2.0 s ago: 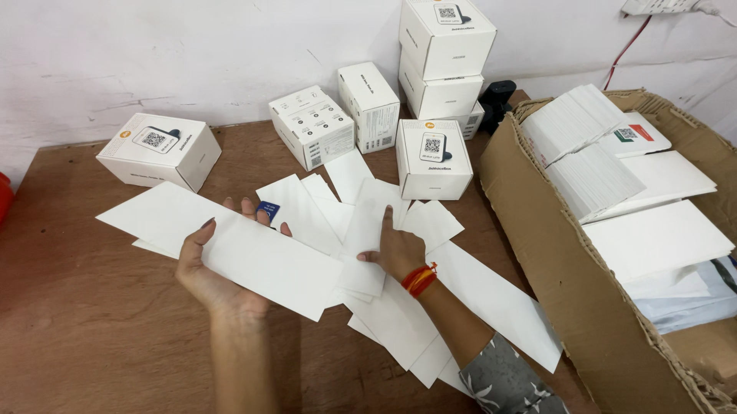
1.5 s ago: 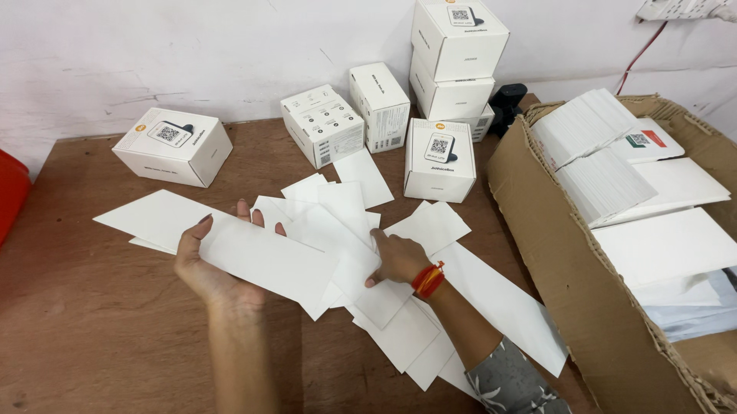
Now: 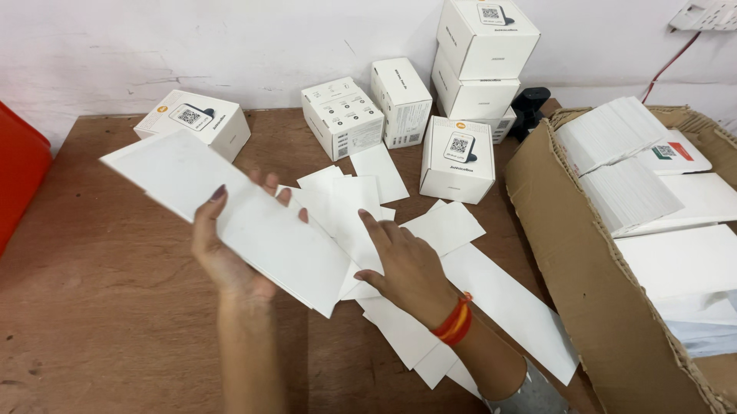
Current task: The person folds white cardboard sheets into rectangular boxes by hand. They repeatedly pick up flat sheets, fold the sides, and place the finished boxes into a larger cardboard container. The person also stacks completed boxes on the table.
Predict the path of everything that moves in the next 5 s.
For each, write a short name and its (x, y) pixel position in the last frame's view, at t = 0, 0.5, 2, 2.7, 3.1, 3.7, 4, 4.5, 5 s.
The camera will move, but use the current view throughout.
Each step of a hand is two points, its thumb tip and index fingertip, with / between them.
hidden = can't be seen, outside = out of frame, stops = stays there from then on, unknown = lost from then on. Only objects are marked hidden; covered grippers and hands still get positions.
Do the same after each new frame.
stack of long white sheets: (230, 221) (167, 233) (256, 222) (145, 215) (190, 222) (271, 222) (265, 222) (252, 217) (229, 220)
long white sheet: hidden (307, 244) (255, 223) hidden hidden hidden hidden hidden hidden
long white sheet: (357, 219) (357, 219) (357, 219) (360, 233) (365, 209) (277, 211) hidden hidden hidden
long white sheet: (510, 308) (510, 308) (510, 308) (510, 308) (510, 308) (510, 308) (510, 308) (510, 308) (499, 296)
left hand: (222, 197)/(256, 174) (157, 211)/(185, 193) (233, 196)/(276, 173) (192, 210)/(173, 173) (210, 201)/(220, 182) (257, 193)/(299, 166) (230, 205)/(289, 166) (208, 229)/(270, 171) (166, 235)/(234, 189)
right hand: (351, 286)/(363, 215) (335, 305)/(355, 247) (347, 312)/(332, 264) (360, 289)/(391, 235) (404, 221)/(406, 212) (357, 249)/(351, 214) (358, 326)/(343, 233) (384, 282)/(388, 233) (491, 315)/(519, 270)

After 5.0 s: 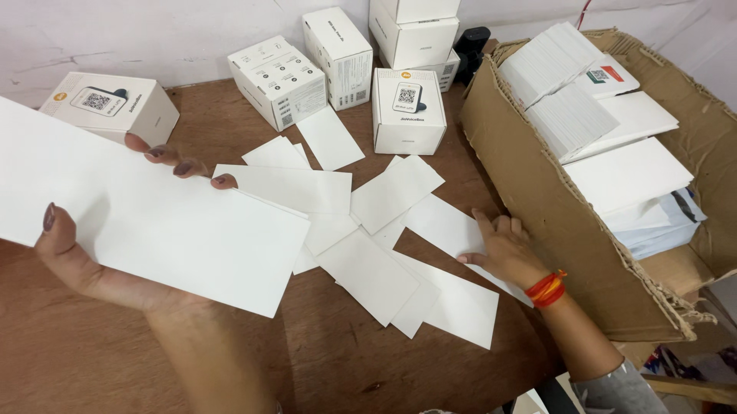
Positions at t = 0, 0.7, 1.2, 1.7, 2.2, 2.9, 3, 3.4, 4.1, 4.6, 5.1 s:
stack of long white sheets: (144, 207) (142, 189) (276, 211) (250, 203) (204, 197) (186, 200) (194, 200) (208, 200) (154, 211) (109, 222) (168, 215)
long white sheet: (463, 241) (434, 192) (267, 218) hidden hidden hidden hidden hidden hidden hidden hidden
short white sheet with torn edge: (396, 192) (396, 192) (396, 192) (396, 192) (396, 192) (376, 197) (379, 196) (398, 173) (423, 200) (421, 208) (421, 208)
long white sheet: (284, 190) (284, 190) (284, 190) (284, 190) (284, 190) (284, 190) (284, 190) (284, 190) (284, 190) (237, 161) hidden
left hand: (63, 236)/(142, 171) (176, 207)/(200, 147) (278, 195)/(306, 146) (233, 182)/(272, 141) (217, 188)/(239, 145) (196, 185)/(222, 150) (203, 184)/(231, 151) (220, 182)/(237, 153) (147, 185)/(186, 160) (100, 193)/(141, 170) (134, 177)/(168, 170)
right hand: (458, 260)/(479, 213) (458, 192)/(458, 186) (337, 208)/(343, 163) (349, 283)/(316, 186) (371, 235)/(356, 157) (391, 229)/(378, 175) (392, 225)/(389, 174) (411, 164)/(415, 153) (372, 191)/(383, 163) (332, 186)/(339, 169) (315, 177)/(308, 147)

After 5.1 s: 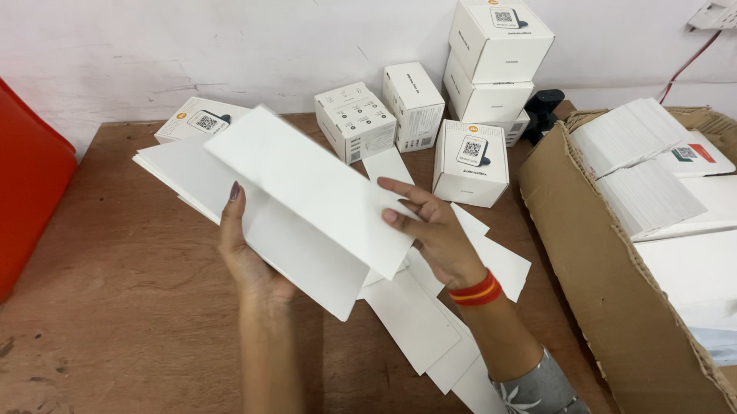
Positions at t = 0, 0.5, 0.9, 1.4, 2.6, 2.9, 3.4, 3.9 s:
stack of long white sheets: (256, 228) (267, 222) (233, 228) (221, 226) (277, 225) (279, 232) (293, 230) (304, 228)
long white sheet: (311, 190) (274, 221) hidden hidden hidden hidden hidden hidden
long white sheet: (370, 254) (370, 254) (355, 229) (365, 238) (291, 214) hidden hidden hidden
left hand: (243, 193)/(260, 189) (259, 195)/(289, 180) (197, 203)/(249, 178) (199, 204)/(246, 174) (258, 195)/(305, 178) (224, 199)/(298, 172) (269, 201)/(308, 175) (276, 194)/(316, 170)
right hand: (384, 214)/(380, 186) (342, 254)/(336, 221) (353, 242)/(373, 219) (384, 279)/(396, 221) (326, 323)/(323, 249) (344, 322)/(328, 230) (373, 264)/(379, 210) (381, 245)/(391, 206)

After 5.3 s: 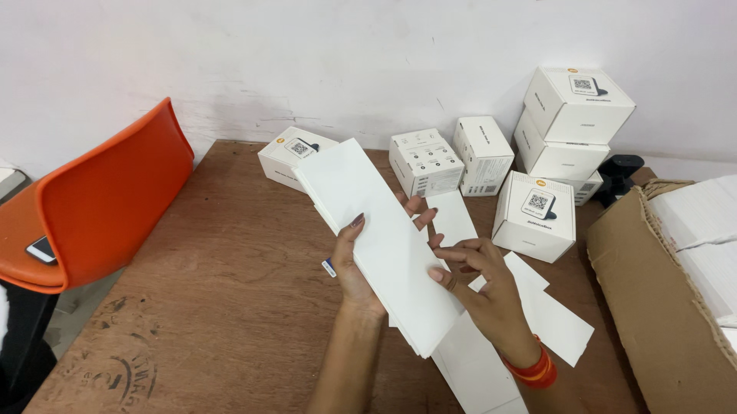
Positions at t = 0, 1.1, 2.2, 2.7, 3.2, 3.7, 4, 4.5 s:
stack of long white sheets: (378, 247) (359, 245) (407, 281) (383, 272) (379, 276) (414, 283) (393, 276) (406, 321)
long white sheet: (474, 366) (468, 280) (424, 282) hidden hidden hidden hidden hidden
long white sheet: (493, 399) (493, 399) (487, 372) (480, 363) (450, 258) (424, 294) hidden hidden
long white sheet: outside outside outside outside outside outside (497, 403) (504, 401)
left hand: (358, 220)/(399, 194) (369, 223)/(378, 207) (393, 223)/(435, 232) (369, 230)/(414, 225) (359, 219)/(400, 216) (409, 234)/(445, 240) (412, 271)/(420, 251) (444, 366)/(409, 289)
right hand: (436, 268)/(435, 254) (491, 247)/(489, 239) (466, 353)/(485, 310) (491, 358)/(502, 360) (500, 283)/(490, 266) (457, 321)/(459, 303) (464, 396)/(484, 325) (473, 370)/(491, 344)

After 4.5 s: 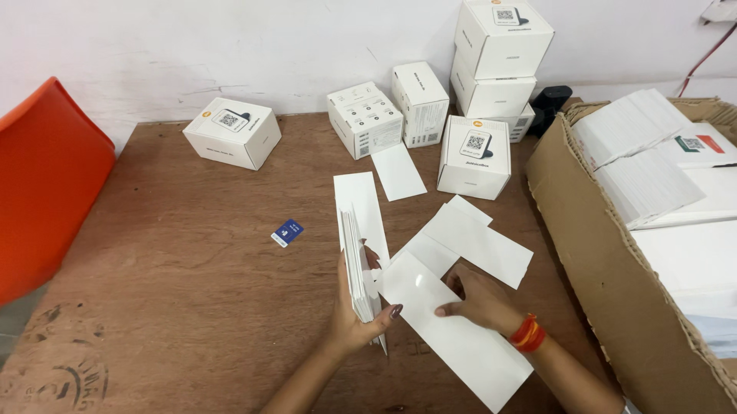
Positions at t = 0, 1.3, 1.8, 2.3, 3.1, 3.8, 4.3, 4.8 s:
stack of long white sheets: (360, 274) (305, 271) (307, 274) (312, 274) (312, 273) (311, 275) (313, 276) (302, 277)
long white sheet: (455, 330) (295, 270) hidden hidden hidden hidden hidden hidden
long white sheet: (360, 219) (355, 220) (355, 222) (352, 222) (333, 224) (310, 275) hidden hidden
long white sheet: (428, 253) (428, 253) (428, 253) (428, 253) (428, 253) (424, 261) (402, 231) (322, 282)
left hand: (401, 309)/(362, 243) (305, 274)/(321, 238) (297, 262)/(321, 239) (301, 259)/(327, 239) (294, 254)/(321, 247) (298, 258)/(325, 242) (295, 256)/(326, 243) (269, 253)/(317, 236)
right hand: (436, 310)/(451, 285) (352, 238)/(376, 230) (354, 260)/(376, 220) (366, 249)/(385, 208) (353, 233)/(353, 223) (427, 287)/(391, 253) (389, 241)/(378, 230) (368, 299)/(372, 297)

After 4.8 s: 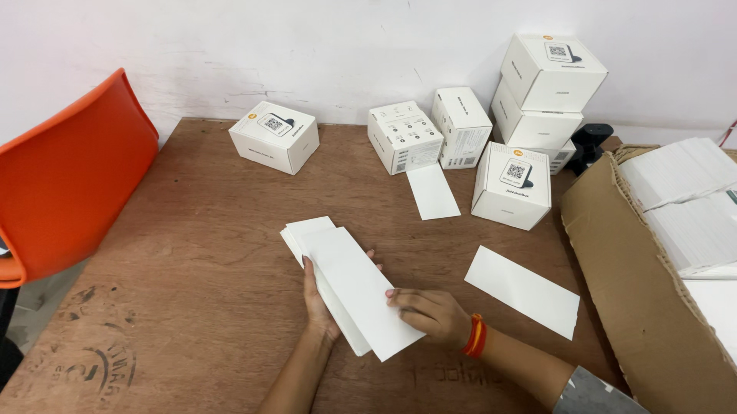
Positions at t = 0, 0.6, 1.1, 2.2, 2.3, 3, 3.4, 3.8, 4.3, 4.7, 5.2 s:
stack of long white sheets: (334, 285) (346, 283) (347, 283) (351, 285) (351, 285) (352, 276) (404, 274) (473, 286) (465, 297) (437, 282) outside
long white sheet: (432, 192) (432, 192) (432, 182) (425, 190) (424, 189) (369, 268) (422, 279) hidden hidden hidden hidden
left hand: (306, 258)/(350, 246) (331, 263)/(363, 254) (332, 261)/(365, 254) (333, 262)/(367, 255) (333, 262)/(367, 255) (333, 259)/(364, 249) (441, 314)/(419, 250) (480, 354)/(444, 259) (454, 349)/(423, 288) (424, 332)/(413, 299) (732, 297)/(720, 242)
right hand: (400, 315)/(405, 314) (409, 241)/(412, 234) (421, 209)/(443, 198) (426, 202)/(443, 204) (427, 199)/(441, 205) (413, 299)/(419, 302) (432, 314)/(428, 268) (503, 363)/(505, 213) (454, 325)/(512, 243) (417, 292)/(467, 238) outside

